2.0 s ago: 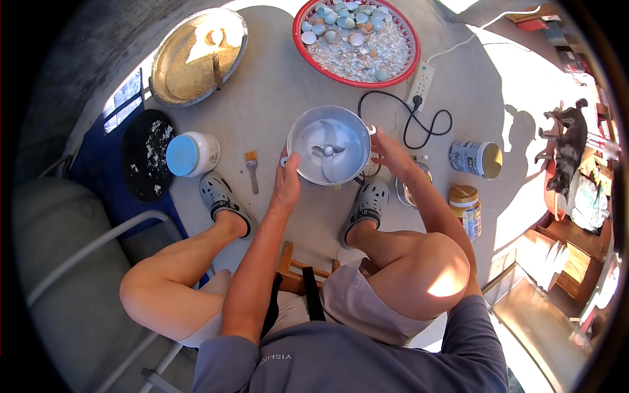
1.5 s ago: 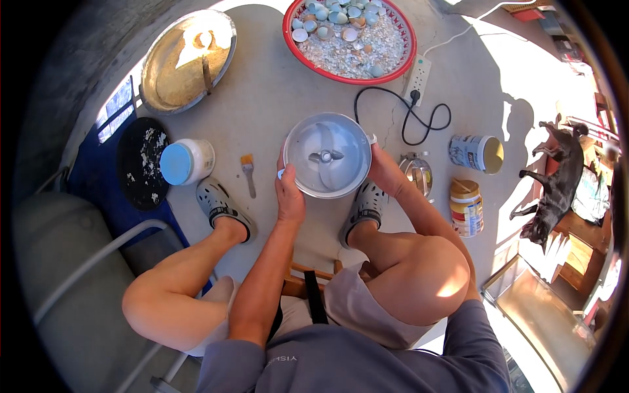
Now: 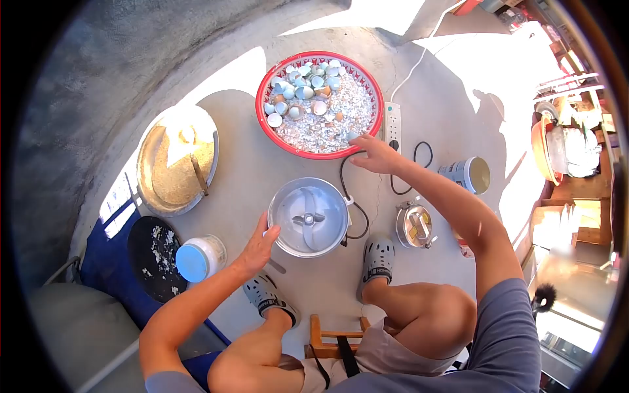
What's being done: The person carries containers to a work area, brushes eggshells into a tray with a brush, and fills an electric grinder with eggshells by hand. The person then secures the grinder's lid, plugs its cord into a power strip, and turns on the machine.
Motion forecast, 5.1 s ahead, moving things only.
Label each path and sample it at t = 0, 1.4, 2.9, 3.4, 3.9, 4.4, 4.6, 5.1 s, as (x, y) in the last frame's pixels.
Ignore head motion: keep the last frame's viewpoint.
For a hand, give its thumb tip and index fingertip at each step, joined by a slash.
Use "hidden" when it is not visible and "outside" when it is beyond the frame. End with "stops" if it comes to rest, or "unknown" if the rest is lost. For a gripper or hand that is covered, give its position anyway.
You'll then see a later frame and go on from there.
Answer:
handful of crushed eggshells: hidden (334, 98) (293, 224) (298, 220) stops
left hand: (277, 227)/(277, 209) (275, 221)/(274, 204) (277, 229)/(272, 208) (282, 239)/(271, 212) stops
right hand: (352, 158)/(351, 141) (324, 96)/(330, 93) (298, 241)/(285, 216) (292, 251)/(298, 243) (307, 136)/(301, 134) (328, 96)/(317, 94) (324, 104)/(319, 94) (307, 138)/(305, 112)

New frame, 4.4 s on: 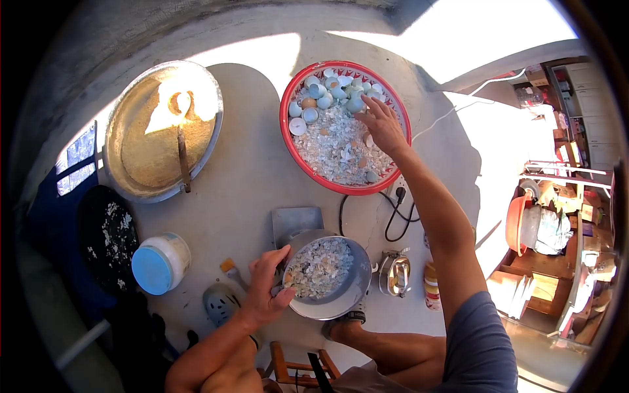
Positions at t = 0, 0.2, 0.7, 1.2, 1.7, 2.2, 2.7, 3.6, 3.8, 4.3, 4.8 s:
handful of crushed eggshells: hidden hidden hidden (350, 133) (376, 128) (399, 149) (311, 277) hidden hidden hidden hidden
right hand: (368, 124)/(357, 116) (362, 132)/(360, 118) (328, 160)/(336, 130) (344, 143)/(343, 124) (365, 120)/(373, 109) (393, 136)/(389, 124) (311, 293)/(300, 271) (347, 248)/(335, 221) (325, 160)/(328, 135) (319, 163)/(323, 139) (331, 157)/(332, 140)

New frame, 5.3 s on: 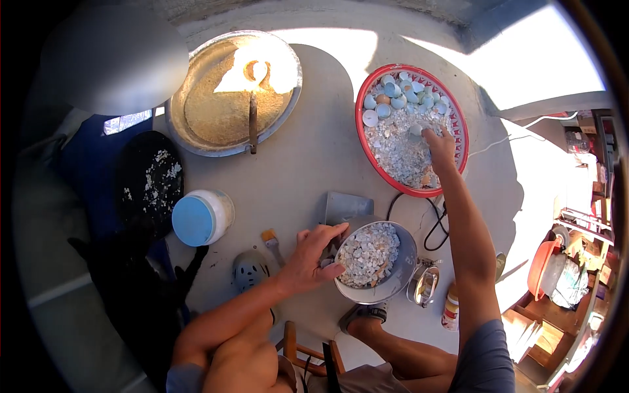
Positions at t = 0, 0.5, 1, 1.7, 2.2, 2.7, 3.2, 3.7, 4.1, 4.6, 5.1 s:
handful of crushed eggshells: (432, 136) (437, 209) (361, 262) hidden hidden hidden hidden hidden hidden hidden hidden
handful of crushed eggshells: hidden hidden hidden hidden hidden hidden (411, 136) (438, 150) (365, 261) hidden hidden
right hand: (423, 130)/(425, 123) (422, 215)/(422, 193) (362, 281)/(354, 252) (390, 264)/(383, 251) (381, 153)/(389, 126) (391, 162)/(390, 143) (404, 140)/(406, 129) (430, 155)/(432, 142) (365, 279)/(355, 263) (377, 284)/(363, 273) (424, 191)/(423, 170)

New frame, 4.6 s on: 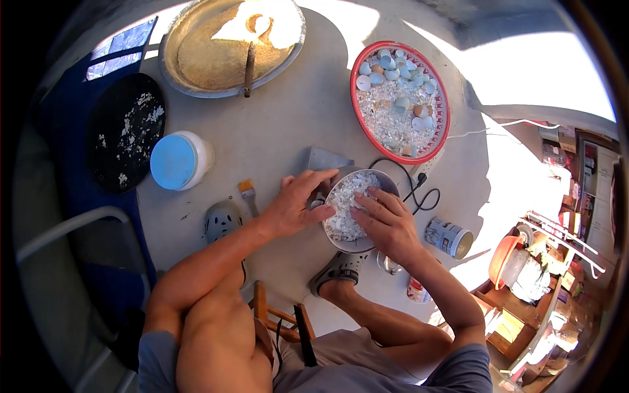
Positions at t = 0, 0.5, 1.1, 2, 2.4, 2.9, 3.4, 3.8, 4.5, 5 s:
steel grinder lid with handle: (389, 263) (389, 263) (389, 263) (389, 263) (389, 263) (389, 263) (389, 263) (389, 263) (400, 253) (395, 252)
large metal basin of yellow powder: (232, 43) (232, 43) (232, 43) (257, 82) stops
ladle with wooden handle: (252, 53) (252, 53) (252, 53) (252, 53) (287, 95) (232, 65) (212, 69) (206, 71) stops
left hand: (335, 215)/(335, 173) (336, 216)/(335, 176) (264, 138)/(276, 138) (265, 140)/(266, 141) (302, 131)/(282, 130) (207, 97)/(218, 76) (175, 101)/(179, 78) (281, 163)/(291, 123) (330, 207)/(336, 189) (326, 198)/(322, 188)
right hand: (364, 232)/(352, 219) (411, 151)/(413, 133) (382, 175)/(367, 165) (384, 178)/(370, 165) (383, 179)/(369, 165) (384, 179)/(371, 165) (384, 177)/(369, 165) (392, 173)/(377, 168) (410, 262)/(412, 257) (404, 248)/(404, 250)

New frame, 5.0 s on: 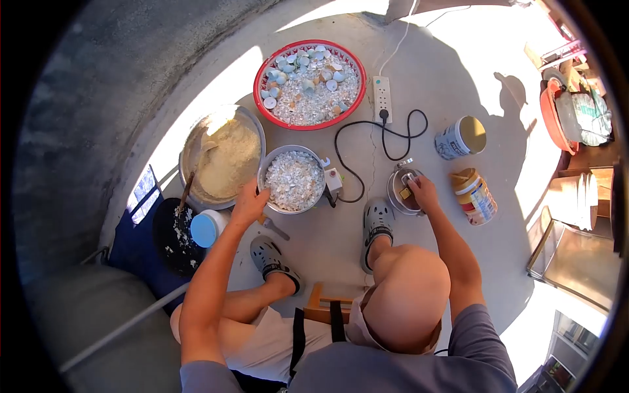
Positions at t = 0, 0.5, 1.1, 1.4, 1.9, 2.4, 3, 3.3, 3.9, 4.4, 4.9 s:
stainless steel electric grinder: (295, 180) (288, 184) (269, 203) (272, 201) (270, 205) (264, 206) (274, 196) (274, 192) (283, 192) stops
steel grinder lid with handle: (408, 191) (313, 158) (274, 189) (271, 191) (273, 189) (268, 187) (269, 183) (270, 182) (278, 179) stops
left hand: (266, 190)/(266, 186) (273, 198)/(264, 183) (280, 219)/(256, 186) (283, 219)/(258, 185) (275, 224)/(258, 186) (272, 221)/(254, 186) (291, 210)/(263, 184) (292, 209)/(264, 185) (237, 161)/(253, 169) (240, 172)/(255, 170) (250, 205)/(253, 184)
right hand: (409, 181)/(415, 183) (313, 147)/(328, 143) (280, 190)/(287, 177) (274, 193)/(282, 180) (276, 190)/(283, 176) (274, 187)/(281, 174) (268, 183)/(279, 170) (266, 186)/(279, 172) (260, 197)/(281, 179) stops

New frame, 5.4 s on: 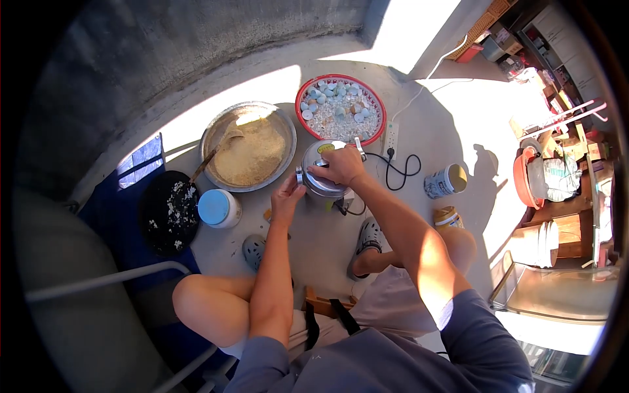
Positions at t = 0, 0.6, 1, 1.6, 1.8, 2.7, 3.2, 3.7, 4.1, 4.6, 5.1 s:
stainless steel electric grinder: (327, 175) (334, 177) (333, 176) (335, 172) (338, 172) (337, 172) (339, 170) (348, 174) (344, 169) stops
steel grinder lid with handle: (326, 165) (329, 166) (332, 166) (333, 162) (335, 163) (334, 160) (336, 160) (338, 156) (334, 150) stops
left hand: (305, 189)/(297, 170) (332, 170)/(321, 157) (341, 165)/(334, 155) (356, 159)/(338, 159) (357, 160)/(339, 161) (355, 155)/(336, 156) (353, 156)/(332, 157) (352, 151)/(333, 153) (348, 142)/(329, 145) (347, 136)/(327, 140) (347, 137)/(326, 140)
right hand: (310, 172)/(330, 165) (338, 138)/(331, 142) (353, 147)/(362, 149) (364, 134)/(360, 140) (368, 144)/(361, 145) (372, 158)/(367, 156) (368, 169)/(365, 163) (376, 180)/(371, 178) (353, 194)/(351, 191) stops

